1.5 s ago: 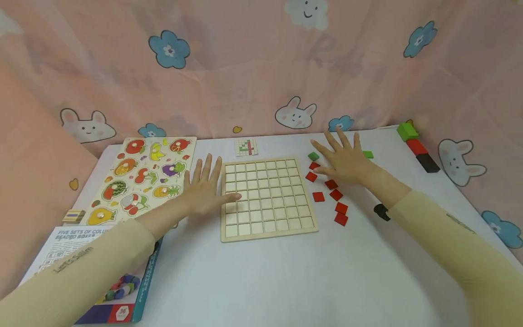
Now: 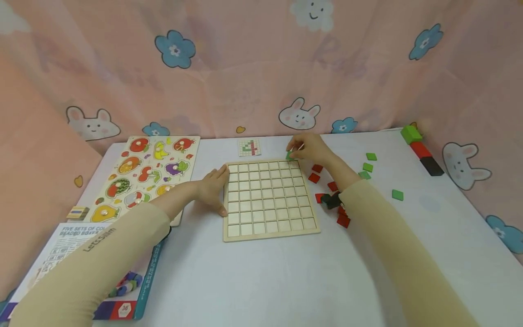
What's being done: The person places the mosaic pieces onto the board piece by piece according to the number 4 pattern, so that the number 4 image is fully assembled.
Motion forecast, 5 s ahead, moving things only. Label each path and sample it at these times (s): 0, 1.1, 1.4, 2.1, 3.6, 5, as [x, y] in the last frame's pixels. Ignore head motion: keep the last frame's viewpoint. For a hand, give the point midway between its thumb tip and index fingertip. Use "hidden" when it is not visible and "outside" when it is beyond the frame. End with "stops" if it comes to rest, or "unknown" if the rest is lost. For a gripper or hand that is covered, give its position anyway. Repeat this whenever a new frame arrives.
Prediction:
green square tile: [289, 156] [274, 165] stops
green square tile: [315, 158] [315, 158] [316, 157] [304, 153] [265, 175] [265, 175]
light green square tile: [371, 156] [371, 156] [371, 156] [371, 156] hidden [292, 162]
right hand: [291, 152] [302, 150] [318, 154] [305, 151] [333, 147] [295, 159]

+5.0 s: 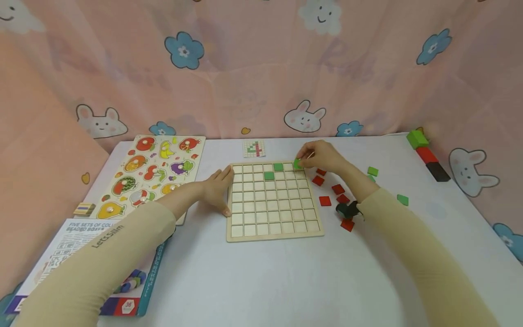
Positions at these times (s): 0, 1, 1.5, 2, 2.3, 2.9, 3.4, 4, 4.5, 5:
light green square tile: [297, 164] [259, 185] stops
light green square tile: [373, 171] [373, 171] [373, 171] [373, 171] [372, 170] [332, 159] [259, 183] [248, 196] stops
right hand: [300, 161] [261, 184] [302, 163] [373, 167] [374, 171] [335, 158] [262, 181] [249, 194] [292, 170] [366, 175]

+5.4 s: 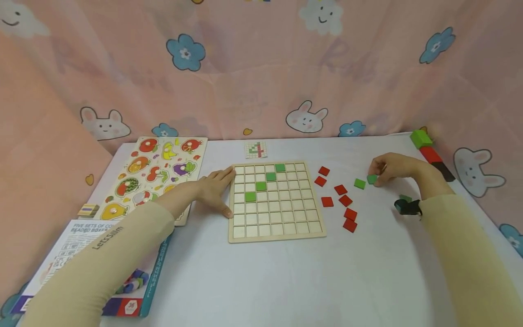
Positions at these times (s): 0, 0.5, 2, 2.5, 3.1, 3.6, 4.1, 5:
green square tile: [372, 180] [337, 172] [250, 207] stops
light green square tile: [360, 183] [360, 183] [360, 183] [360, 183] [360, 183] [358, 181] [296, 184] [263, 207]
right hand: [374, 181] [342, 174] [253, 207] [318, 173] [360, 185] [359, 181] [298, 181] [266, 201]

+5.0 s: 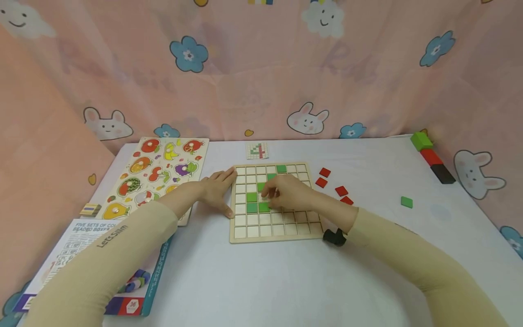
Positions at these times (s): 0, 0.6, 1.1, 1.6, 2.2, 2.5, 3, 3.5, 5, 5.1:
green square tile: [407, 202] [407, 202] [407, 202] [390, 189] [301, 189] [277, 202] [275, 206] stops
red square tile: [325, 173] [325, 173] [325, 173] [325, 173] [325, 173] [325, 173] [325, 173] [325, 173] [283, 175] [282, 176]
right hand: [268, 202] [368, 185] [410, 203] [392, 189] [304, 186] [280, 199] [276, 205] [317, 166] [285, 173] [284, 174]

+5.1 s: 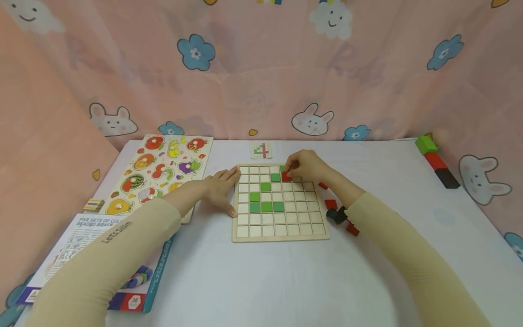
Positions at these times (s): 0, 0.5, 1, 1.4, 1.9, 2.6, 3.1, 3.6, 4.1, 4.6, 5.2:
red square tile: [323, 185] [323, 185] [323, 185] [327, 180] [299, 178] [288, 186] stops
red square tile: [345, 193] [345, 193] [345, 193] [345, 193] [345, 193] [345, 193] [345, 193] [345, 193] [343, 183] [300, 187] [289, 196]
right hand: [288, 174] [296, 173] [326, 183] [330, 181] [302, 176] [289, 184] [325, 176] [348, 193] [344, 183] [302, 183] [290, 194]

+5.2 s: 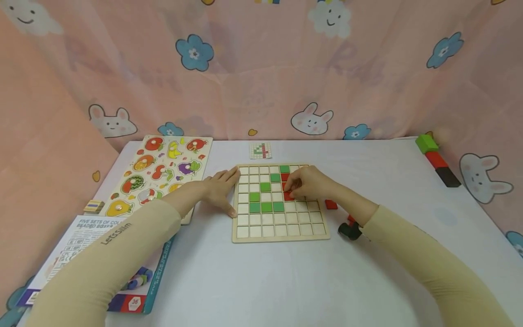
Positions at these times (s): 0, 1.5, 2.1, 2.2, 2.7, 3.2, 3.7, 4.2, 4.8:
red square tile: [331, 204] [303, 192] [290, 206] stops
red square tile: [350, 203] [350, 203] [350, 203] [350, 203] [350, 203] [347, 201] [340, 196] [310, 196] [292, 218]
right hand: [290, 194] [306, 191] [291, 205] [292, 206] [335, 196] [350, 202] [345, 197] [312, 196] [294, 215]

